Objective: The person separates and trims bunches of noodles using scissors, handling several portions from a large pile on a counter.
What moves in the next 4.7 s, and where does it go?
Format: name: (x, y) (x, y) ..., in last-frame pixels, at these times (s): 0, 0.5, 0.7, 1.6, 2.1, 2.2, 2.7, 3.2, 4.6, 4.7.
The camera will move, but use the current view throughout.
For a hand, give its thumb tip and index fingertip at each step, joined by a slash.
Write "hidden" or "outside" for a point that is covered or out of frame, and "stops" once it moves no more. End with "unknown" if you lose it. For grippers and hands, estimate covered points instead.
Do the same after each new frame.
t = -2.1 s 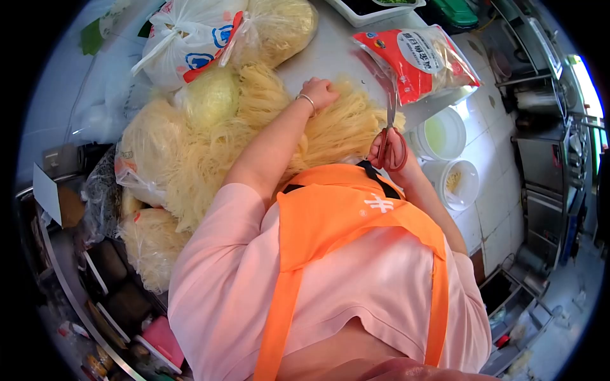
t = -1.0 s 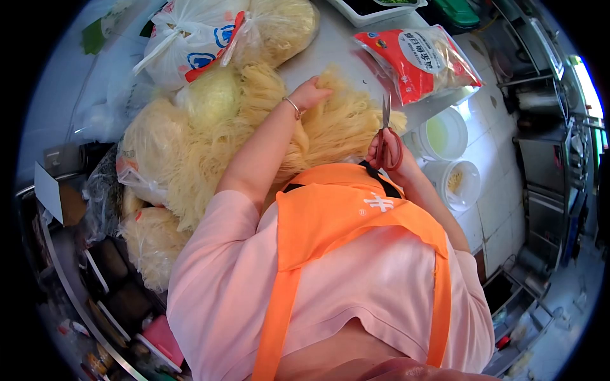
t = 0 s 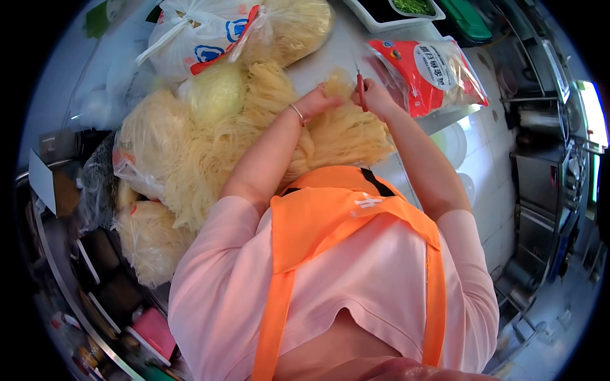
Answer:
red-handled scissors: (359, 80) (345, 70) (390, 61) (364, 87) (343, 71) (341, 66) (363, 69) (359, 126) stops
bunch of pale yellow noodles: (334, 99) (325, 98) (329, 99) (297, 110) (307, 102) (312, 101) stops
left hand: (343, 98)/(345, 89) (343, 102)/(344, 91) (344, 102)/(346, 95) (300, 99)/(299, 97) (324, 95)/(328, 91) (327, 96)/(331, 89) (333, 108)/(334, 99) stops
right hand: (352, 96)/(357, 91) (338, 85)/(341, 83) (373, 65)/(372, 60) (352, 88)/(348, 90) (331, 86)/(336, 82) (329, 81)/(333, 79) (346, 76)/(350, 78) (367, 116)/(349, 142) stops

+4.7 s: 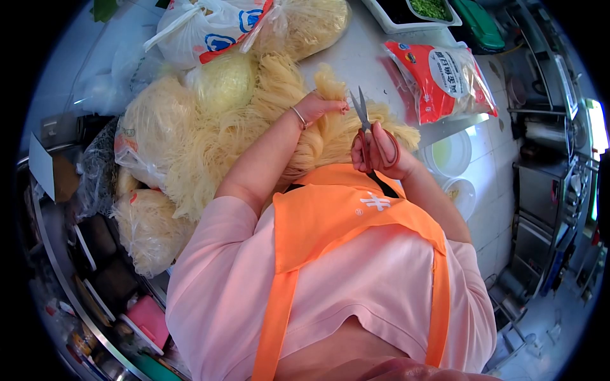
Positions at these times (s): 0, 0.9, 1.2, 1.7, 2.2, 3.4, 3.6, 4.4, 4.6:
red-handled scissors: (368, 128) (366, 130) (368, 135) (368, 136) (368, 127) (358, 135) (369, 121) (376, 106) (372, 125)
right hand: (378, 118)/(359, 146) (375, 122)/(359, 149) (377, 126)/(359, 156) (378, 125)/(360, 153) (371, 120)/(360, 142) (364, 125)/(349, 150) (375, 112)/(355, 131) (384, 98)/(364, 118) (376, 122)/(358, 149)

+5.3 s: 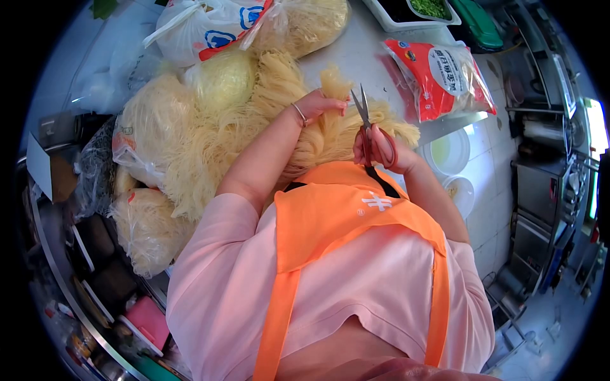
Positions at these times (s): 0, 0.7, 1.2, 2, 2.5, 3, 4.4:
red-handled scissors: (368, 127) (365, 122) (372, 112) (365, 115) (362, 131) (368, 112) (372, 137)
right hand: (374, 120)/(360, 145) (370, 115)/(358, 140) (375, 106)/(363, 128) (368, 108)/(356, 130) (368, 125)/(351, 149) (375, 102)/(355, 123) (377, 133)/(370, 156)

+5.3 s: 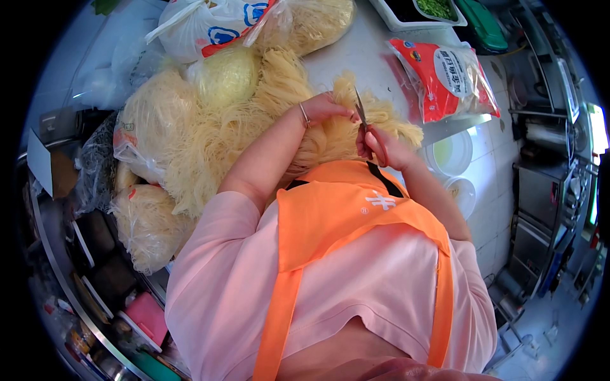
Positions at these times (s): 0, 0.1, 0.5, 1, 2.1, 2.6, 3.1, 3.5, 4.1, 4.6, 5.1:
red-handled scissors: (366, 128) (364, 128) (362, 126) (375, 130) (373, 121) (387, 123) (375, 138) (375, 140) (373, 139) (390, 143) (382, 146)
bunch of pale yellow noodles: (344, 106) (343, 105) (341, 103) (342, 104) (357, 115) (355, 111) (355, 109) (360, 118) (359, 122) (344, 121) (338, 124)
left hand: (351, 112)/(356, 112) (351, 111)/(358, 107) (350, 109)/(356, 105) (350, 108)/(353, 107) (359, 120)/(362, 109) (358, 113)/(360, 106) (358, 112)/(362, 105) (358, 121)/(364, 106) (358, 124)/(367, 108) (350, 122)/(359, 118) (343, 131)/(352, 130)
right hand: (363, 131)/(363, 143) (360, 134)/(359, 141) (356, 131)/(360, 140) (377, 130)/(371, 149) (377, 116)/(366, 140) (385, 121)/(381, 141) (374, 141)/(375, 156) (365, 144)/(377, 152) (366, 144)/(379, 154) (390, 146)/(392, 158) (391, 146)/(383, 165)

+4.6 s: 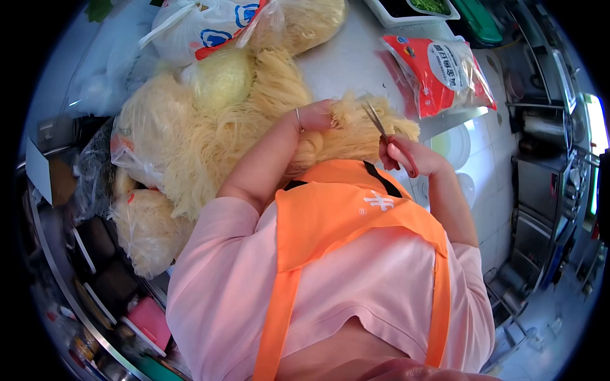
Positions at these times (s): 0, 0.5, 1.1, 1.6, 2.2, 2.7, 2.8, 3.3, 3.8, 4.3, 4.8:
red-handled scissors: (386, 138) (378, 141) (370, 132) (381, 142) (371, 128) (385, 142) (386, 146) (389, 139) (374, 123) (410, 105) (366, 99)
bunch of pale yellow noodles: (339, 118) (334, 122) (338, 126) (333, 123) (341, 130) (336, 127) (335, 126) (336, 125) (341, 127) (320, 105) (295, 107)
left hand: (346, 119)/(355, 114) (339, 129)/(349, 127) (341, 134)/(347, 133) (340, 128)/(346, 128) (341, 136)/(349, 135) (340, 132)/(348, 131) (342, 130)/(349, 127) (343, 132)/(349, 129) (340, 135)/(348, 133) (334, 106)/(338, 98) (302, 97)/(302, 87)
right hand: (387, 141)/(389, 154) (387, 141)/(380, 161) (376, 133)/(375, 154) (390, 141)/(386, 164) (378, 120)/(374, 151) (395, 139)/(391, 161) (397, 145)/(389, 166) (400, 134)/(389, 160) (379, 116)/(377, 145) (412, 102)/(391, 110) (364, 91)/(350, 106)

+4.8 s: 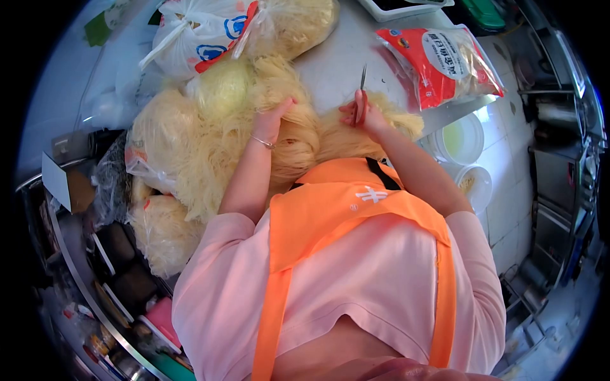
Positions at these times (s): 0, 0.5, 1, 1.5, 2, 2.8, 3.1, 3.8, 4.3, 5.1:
red-handled scissors: (361, 95) (374, 95) (438, 105) (434, 117) (419, 118) (410, 83) (388, 83) (371, 64) (388, 89) (384, 84)
bunch of pale yellow noodles: (291, 110) (312, 86) stops
bunch of pale yellow noodles: (351, 135) (351, 135) (371, 119) (372, 116) (372, 117) (360, 102) (360, 98) (357, 93) (349, 95) (348, 97)
left hand: (294, 100)/(294, 90) (329, 96)/(341, 86) (370, 111)/(353, 105) (365, 108)/(359, 98) (365, 114)/(361, 103) (362, 94)/(367, 90) (359, 93)/(365, 89) (364, 107)/(369, 97) (357, 100)/(365, 95) (359, 111)/(361, 98)
right hand: (358, 87)/(347, 104) (376, 86)/(357, 99) (433, 99)/(420, 105) (431, 114)/(415, 121) (415, 115)/(403, 123) (404, 73)/(399, 88) (381, 75)/(380, 90) (361, 59)/(364, 77) (371, 102)/(376, 102) (367, 95)/(372, 96)

